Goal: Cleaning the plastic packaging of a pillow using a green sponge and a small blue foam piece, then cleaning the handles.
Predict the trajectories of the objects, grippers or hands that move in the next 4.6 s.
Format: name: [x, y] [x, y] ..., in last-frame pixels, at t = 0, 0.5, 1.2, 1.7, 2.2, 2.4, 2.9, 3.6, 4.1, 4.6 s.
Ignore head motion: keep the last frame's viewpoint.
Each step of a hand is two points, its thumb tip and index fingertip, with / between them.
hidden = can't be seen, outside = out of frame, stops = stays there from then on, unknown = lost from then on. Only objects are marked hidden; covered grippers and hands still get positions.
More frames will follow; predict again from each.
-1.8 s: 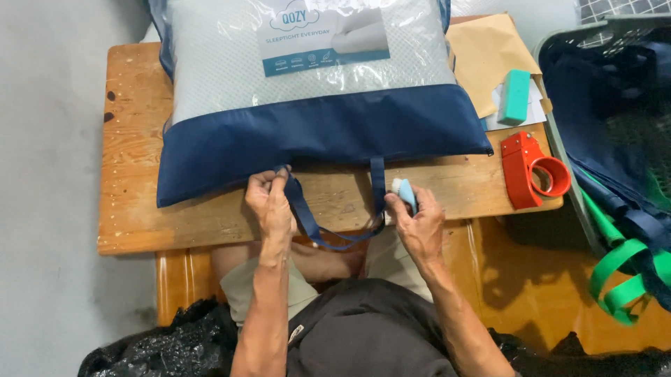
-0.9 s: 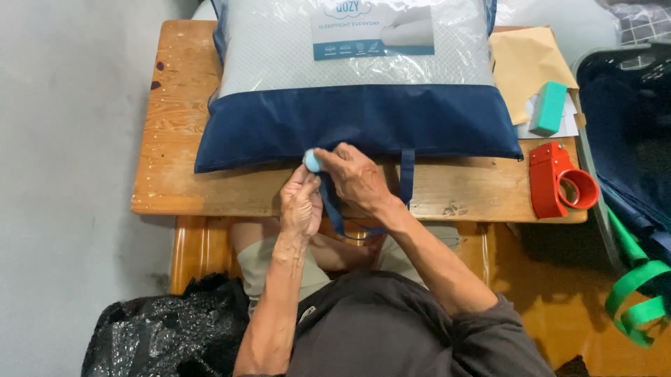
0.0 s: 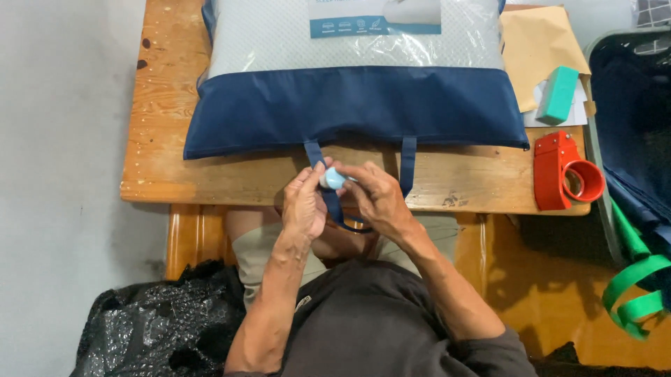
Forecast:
small light blue brush: [337, 179] [343, 184] [344, 208] [358, 239] [379, 189] [380, 189] [364, 193] [384, 189] [360, 186] [396, 188]
left hand: [322, 165]/[327, 161] [325, 172]/[337, 165] [286, 162]/[304, 136] [312, 185]/[324, 171] [348, 183]/[339, 178] [342, 180]/[334, 176] [329, 178]/[322, 181] [327, 180]/[321, 184] [326, 182]/[321, 187] [370, 179]/[360, 165]
right hand: [346, 183]/[337, 170] [349, 189]/[342, 177] [352, 216]/[344, 199] [357, 235]/[355, 231] [379, 191]/[383, 187] [380, 196]/[388, 177] [368, 201]/[370, 201] [387, 197]/[389, 192] [360, 194]/[362, 192] [396, 194]/[399, 192]

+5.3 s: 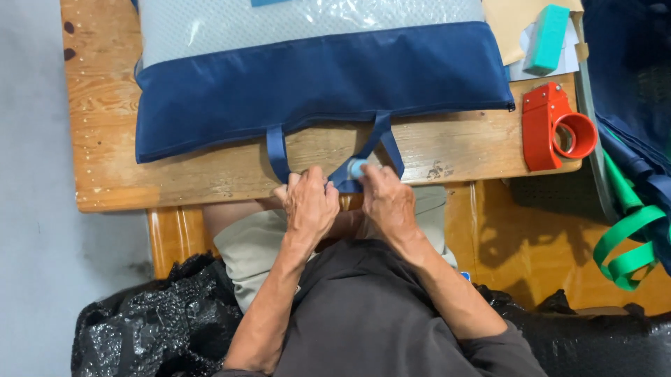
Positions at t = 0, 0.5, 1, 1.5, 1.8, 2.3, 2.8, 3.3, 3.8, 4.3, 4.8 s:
small light blue brush: [358, 169] [352, 151] [389, 104] [376, 109] [383, 101] [430, 86] [431, 80] [324, 3] [360, 60] [373, 112] [327, 32]
pillow in clear and navy bag with handles: [315, 26] [311, 27] [313, 22] [313, 28] [311, 26] [317, 17] [320, 2] [312, 3] stops
left hand: [332, 186]/[324, 184] [332, 194]/[323, 191] [330, 200]/[330, 186] [328, 199]/[331, 186] [329, 200]/[331, 187] [337, 218]/[331, 208] outside outside outside stops
right hand: [363, 177]/[361, 171] [357, 157]/[356, 153] [396, 115]/[393, 103] [381, 120]/[382, 121] [390, 108]/[387, 101] [436, 98]/[438, 83] [436, 90]/[438, 75] [331, 13]/[327, 3] [379, 59]/[360, 57] [380, 117]/[373, 110] [333, 43]/[328, 28]

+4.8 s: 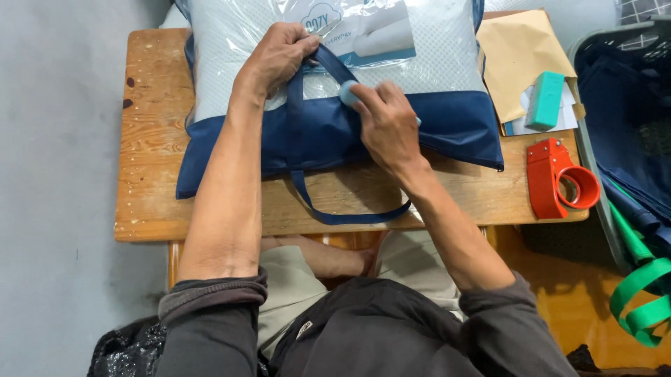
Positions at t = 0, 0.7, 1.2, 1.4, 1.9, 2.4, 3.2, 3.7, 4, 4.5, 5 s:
small light blue brush: [351, 94] [407, 156] [411, 172] [418, 195] [404, 218] [419, 188] [387, 106] [416, 65] [364, 88] [335, 115] [322, 127]
pillow in clear and navy bag with handles: [338, 69] [335, 69] [347, 67] [350, 73] [360, 77] [361, 80] [372, 65] [345, 61] [349, 62] [350, 62] [346, 66]
left hand: [318, 36]/[313, 52] [316, 36]/[311, 54] [336, 120]/[335, 126] [362, 217]/[369, 214] [379, 235]/[397, 212] [338, 156]/[416, 182] [450, 7]/[448, 60] [431, 40]/[436, 46] [426, 39]/[429, 40] [420, 36]/[421, 40] [402, 28]/[404, 36]
right hand: [356, 102]/[352, 91] [413, 163]/[409, 154] [417, 185]/[425, 164] [424, 206]/[430, 186] [409, 223]/[407, 203] [426, 200]/[429, 176] [397, 122]/[399, 100] [426, 86]/[426, 60] [388, 107]/[368, 90] [348, 134]/[336, 117] [317, 171]/[296, 146]

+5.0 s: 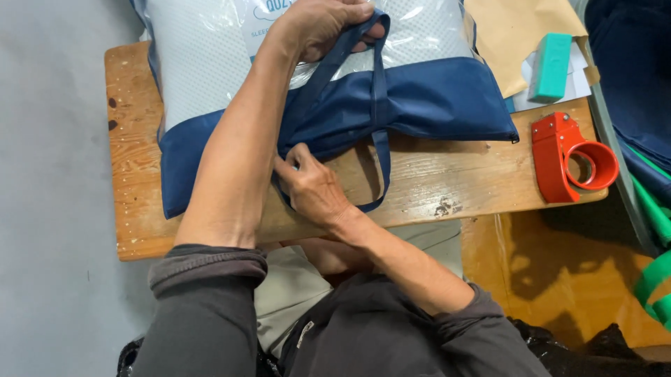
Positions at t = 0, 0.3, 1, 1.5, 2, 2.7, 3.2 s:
small light blue brush: [294, 130] [288, 137] [348, 62] [329, 68] [399, 139] [404, 142] [516, 111]
left hand: [372, 7]/[377, 15] [372, 9]/[377, 20] [377, 14]/[382, 24] [374, 18]/[376, 26] [374, 10]/[380, 21] [374, 14]/[382, 25] [382, 249]/[380, 250]
right hand: [299, 175]/[271, 153] [308, 166]/[281, 140] [373, 87]/[352, 63] [361, 77]/[334, 58] [413, 150]/[410, 132] [414, 159]/[411, 139] [511, 119]/[525, 110]

